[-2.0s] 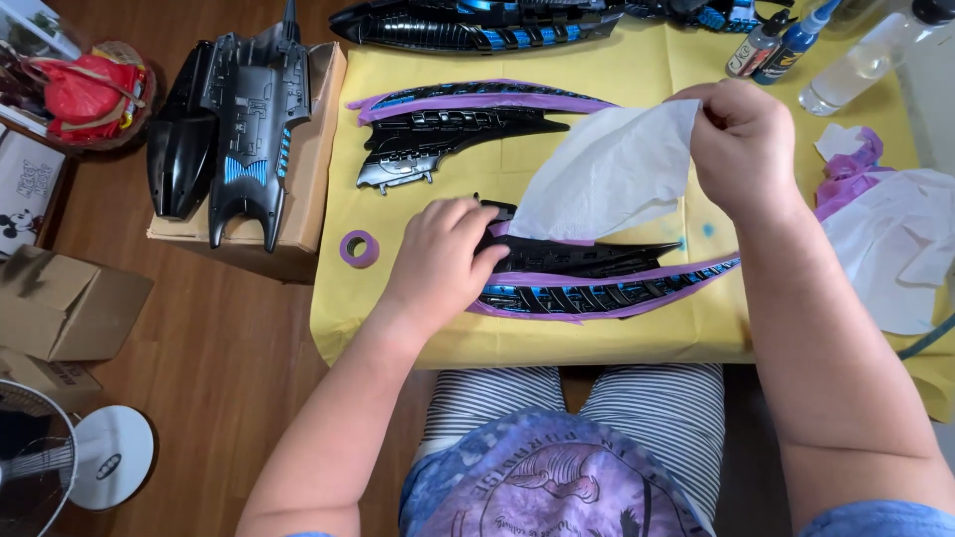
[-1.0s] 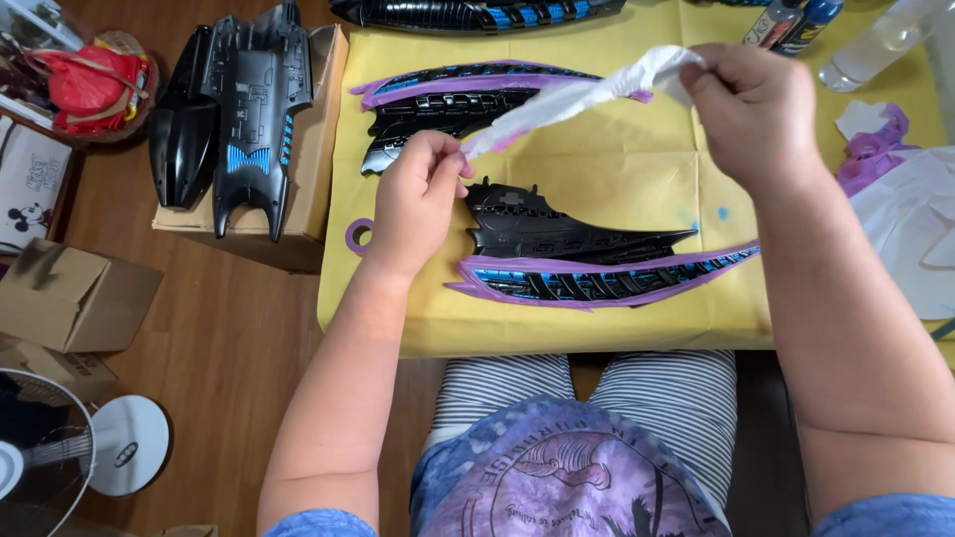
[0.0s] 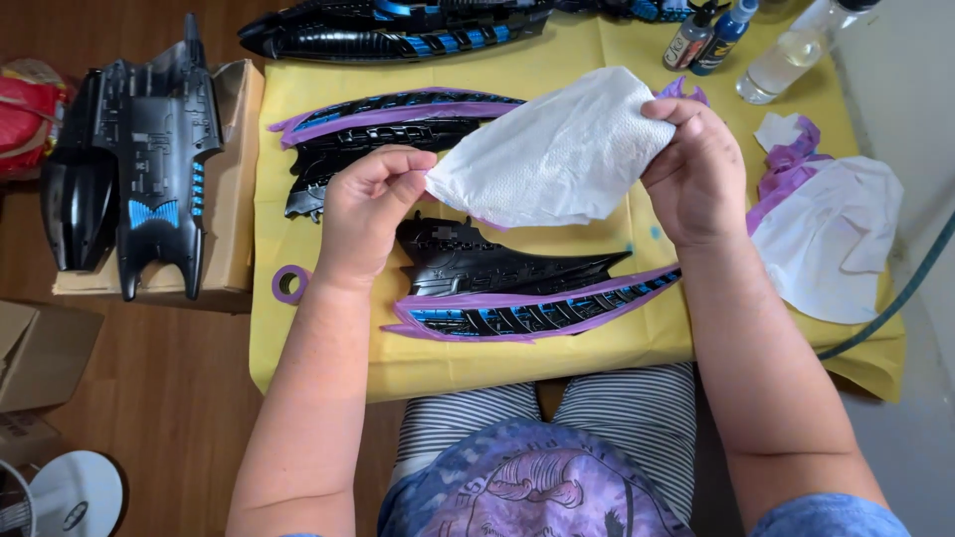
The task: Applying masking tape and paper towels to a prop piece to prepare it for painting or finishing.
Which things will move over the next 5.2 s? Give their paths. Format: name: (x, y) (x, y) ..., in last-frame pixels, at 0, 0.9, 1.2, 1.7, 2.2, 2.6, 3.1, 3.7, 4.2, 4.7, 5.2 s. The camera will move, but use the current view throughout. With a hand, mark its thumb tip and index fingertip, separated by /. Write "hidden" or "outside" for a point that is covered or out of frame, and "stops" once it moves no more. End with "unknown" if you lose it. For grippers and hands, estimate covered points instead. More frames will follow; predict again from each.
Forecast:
white paper towel sheet: (555, 157) (570, 128) (595, 166) (550, 143) (479, 165) (457, 200) (478, 203) (462, 213) stops
left hand: (424, 173)/(427, 162) (625, 273)/(612, 248) (533, 229)/(485, 180) (514, 227)/(468, 174) (437, 233)/(407, 180) (411, 261)/(372, 228) (419, 256)/(417, 236) (404, 246)/(400, 249) (423, 285)/(405, 235) stops
right hand: (685, 117)/(657, 114) (575, 266)/(619, 191) (584, 229)/(598, 203) (566, 253)/(546, 243) (564, 242)/(567, 224) (562, 275)/(557, 242) (578, 282)/(573, 246) (551, 274)/(555, 245) (504, 367)/(499, 358) (494, 413)/(493, 398) (481, 330)/(471, 311)

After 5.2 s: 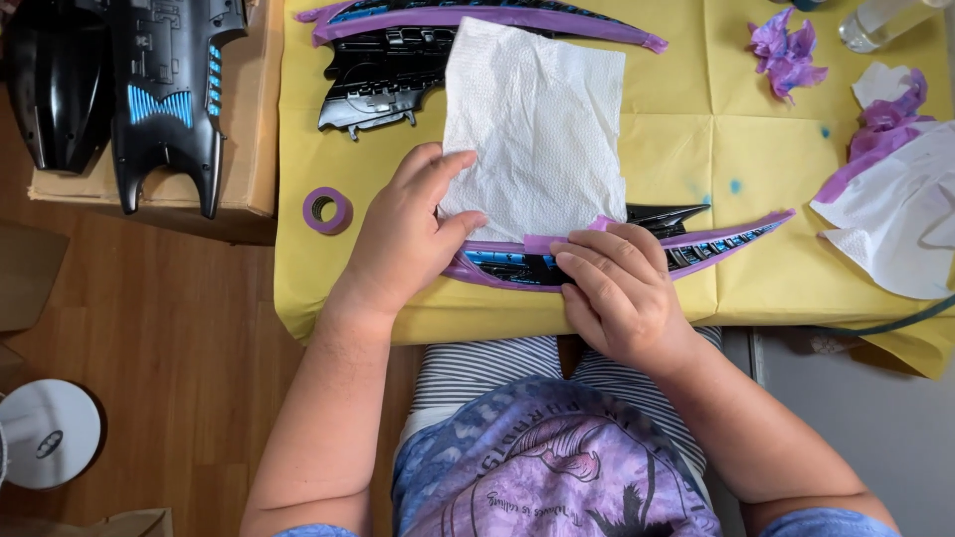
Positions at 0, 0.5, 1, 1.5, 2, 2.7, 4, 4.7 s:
white paper towel sheet: (534, 134) (542, 137) (540, 147) (550, 156) (560, 150) stops
purple masking tape roll: (327, 210) (327, 210) (327, 210) (327, 210) (327, 210) (327, 210) (327, 212) (596, 372)
left hand: (481, 221)/(469, 158) (473, 217)/(467, 157) (487, 243)/(502, 216) (539, 309)/(518, 243) (573, 298)/(543, 232) (596, 317)/(573, 236) (339, 239)/(325, 220) (605, 396)/(596, 376)
right hand: (562, 277)/(555, 254) (553, 287)/(549, 251) (534, 290)/(529, 249) (549, 287)/(557, 247) (678, 252)/(674, 225) (673, 254)/(660, 218) (635, 299)/(629, 283) (620, 395)/(622, 368)

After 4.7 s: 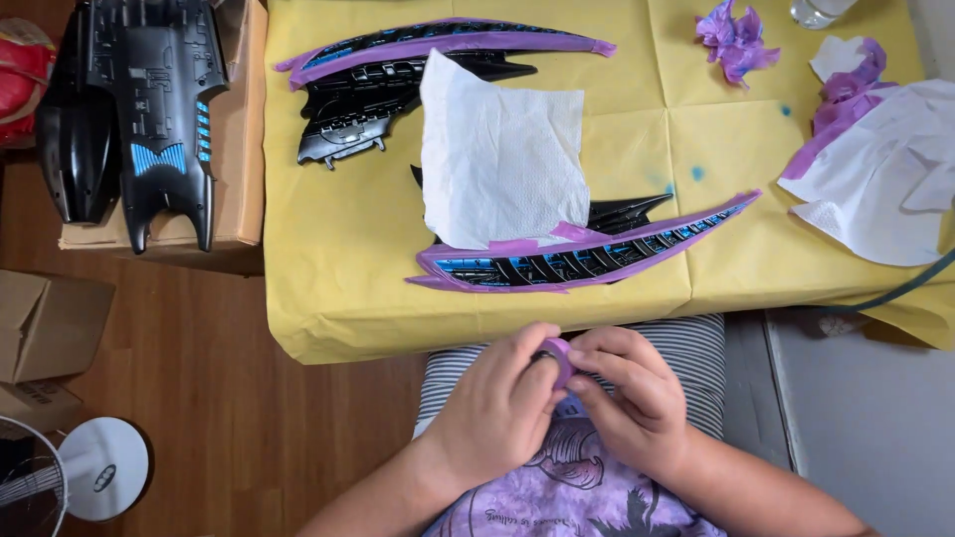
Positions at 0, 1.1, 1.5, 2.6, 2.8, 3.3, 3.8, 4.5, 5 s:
purple masking tape roll: (555, 362) (599, 352) (596, 345) (605, 348) (564, 320) (584, 340) (558, 368) (349, 234) (347, 234)
strip of purple tape: hidden hidden hidden hidden (633, 347) (607, 341) (587, 390) (563, 284) (532, 242)
left hand: (560, 383)/(553, 365) (611, 366)/(599, 366) (614, 364)/(595, 365) (637, 381)/(602, 364) (602, 339)/(567, 339) (616, 365)/(572, 366) (586, 389)/(557, 393) (370, 246)/(324, 218) (427, 218)/(406, 177)
right hand: (580, 383)/(577, 356) (628, 364)/(629, 356) (632, 357)/(633, 333) (662, 345)/(644, 353) (703, 351)/(670, 360) (605, 369)/(606, 330) (603, 399)/(604, 398) (579, 287)/(563, 285) (525, 234)/(521, 232)

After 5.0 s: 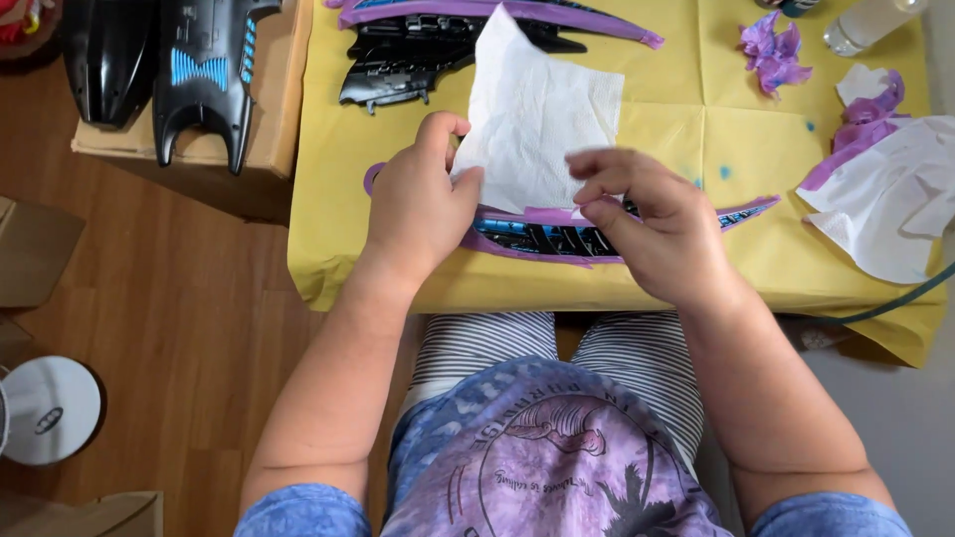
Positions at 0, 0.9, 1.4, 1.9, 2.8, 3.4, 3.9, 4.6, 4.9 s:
strip of purple tape: (579, 210) (472, 207) (471, 204) (468, 205) (496, 205) stops
left hand: (473, 176)/(460, 131) (441, 191)/(455, 146) (434, 187)/(454, 156) (462, 246)/(462, 205) (485, 264)/(489, 223) (491, 253)/(479, 218) (499, 275)/(509, 242) (529, 302)/(526, 250) (564, 308)/(563, 258)
right hand: (580, 198)/(579, 194) (489, 205)/(478, 167) (482, 204)/(481, 173) (480, 201)/(487, 164) (581, 209)/(594, 190) (676, 242)/(696, 239) (690, 233)/(708, 223) (695, 230)/(708, 222) (696, 227)/(708, 221)

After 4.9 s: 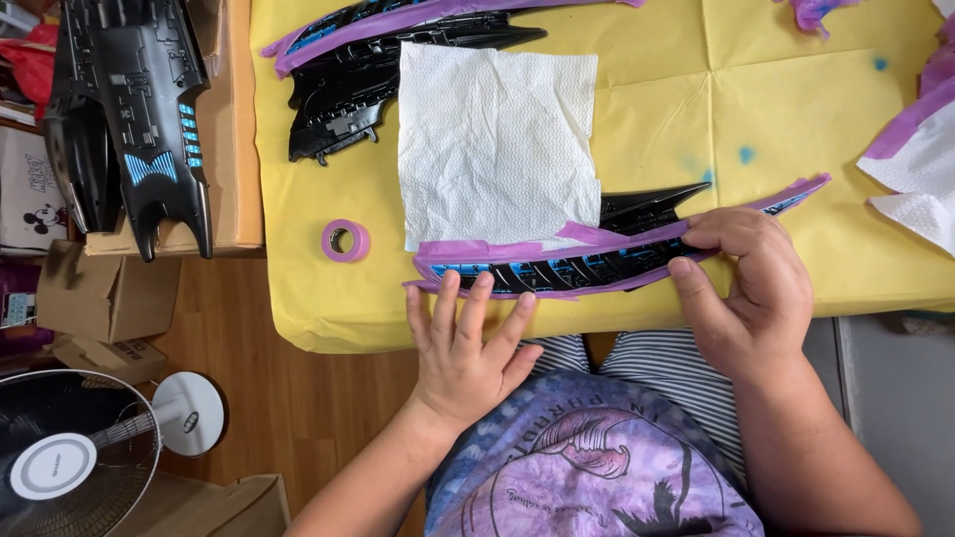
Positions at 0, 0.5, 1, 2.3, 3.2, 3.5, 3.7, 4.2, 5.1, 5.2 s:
purple masking tape roll: (345, 240) (345, 240) (345, 240) (520, 337) (518, 344) (525, 360) (525, 364) (483, 320) (458, 375) (461, 374)
strip of purple tape: hidden hidden hidden hidden (552, 358) (550, 368) (550, 379) (556, 335) (478, 412) (480, 411)
left hand: (543, 350)/(532, 298) (584, 340)/(578, 297) (353, 279)/(359, 262) (516, 379)/(515, 366) (536, 384)/(513, 369) (534, 411)/(517, 388) (540, 402)/(515, 385) (496, 350)/(468, 357) (463, 398)/(431, 407) (469, 390)/(433, 401)
right hand: (680, 253)/(696, 243) (681, 252)/(694, 244) (716, 267)/(720, 262) (545, 376)/(545, 373) (606, 371)/(592, 369) (556, 366)/(550, 349) (564, 373)/(566, 374) (617, 324)/(617, 315) (486, 416)/(495, 418) (489, 417)/(493, 413)

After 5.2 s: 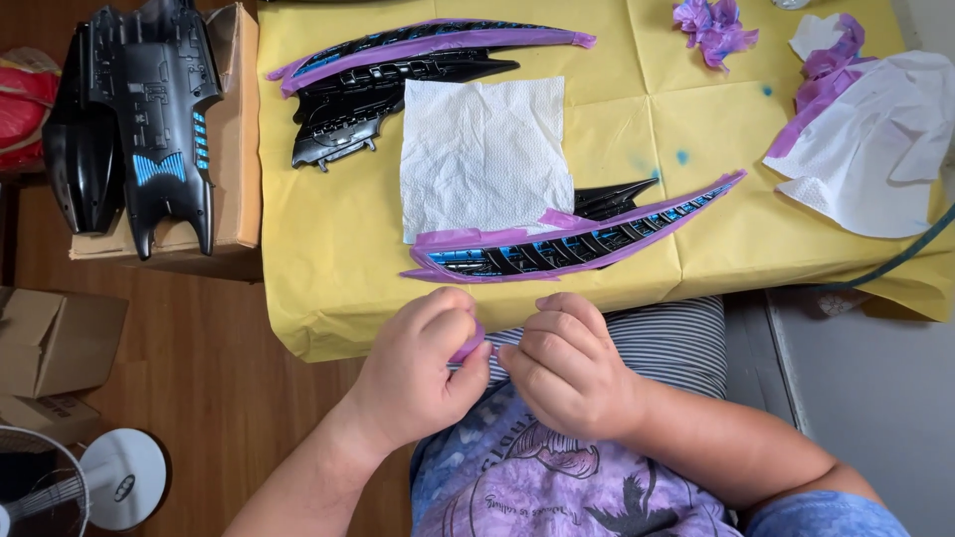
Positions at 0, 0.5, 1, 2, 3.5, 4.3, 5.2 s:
purple masking tape roll: (467, 342) (356, 235) (348, 236) stops
strip of purple tape: (495, 354) (679, 265) (547, 327) (510, 305) (498, 260) stops
left hand: (481, 344)/(450, 354) (384, 232)/(345, 224) (554, 341)/(531, 301) (493, 290)/(490, 281) (478, 228)/(480, 242) (482, 229)/(480, 242) (467, 225)/(482, 223)
right hand: (504, 358)/(507, 355) (685, 260)/(689, 243) (550, 333)/(538, 314) (527, 322)/(530, 318) (512, 277)/(522, 247) stops

